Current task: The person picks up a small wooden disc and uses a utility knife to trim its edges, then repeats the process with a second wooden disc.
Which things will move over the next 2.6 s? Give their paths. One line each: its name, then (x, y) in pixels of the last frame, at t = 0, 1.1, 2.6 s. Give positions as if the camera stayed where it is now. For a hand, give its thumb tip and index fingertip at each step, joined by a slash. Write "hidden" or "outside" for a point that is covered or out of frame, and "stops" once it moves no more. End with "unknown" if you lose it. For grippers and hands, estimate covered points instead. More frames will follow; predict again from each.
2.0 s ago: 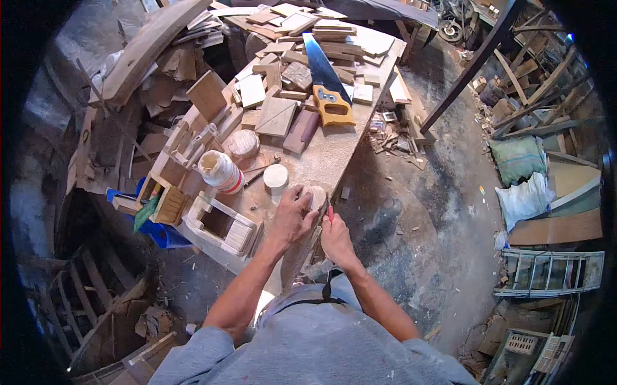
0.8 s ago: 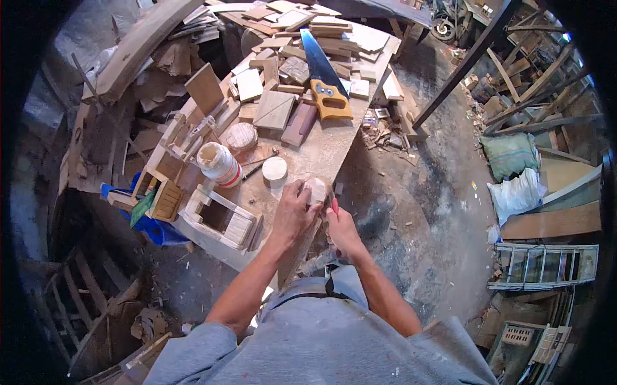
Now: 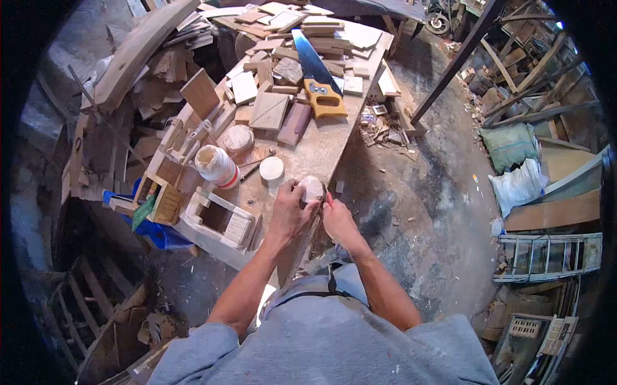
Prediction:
small round wooden disc: (310, 189) (307, 196) (327, 180)
red utility knife: (330, 200) (358, 197) (340, 176)
left hand: (315, 206)/(304, 192) (287, 194)/(305, 190) (337, 191)/(313, 173)
right hand: (326, 202)/(328, 210) (348, 196)/(348, 203) (335, 182)/(344, 192)

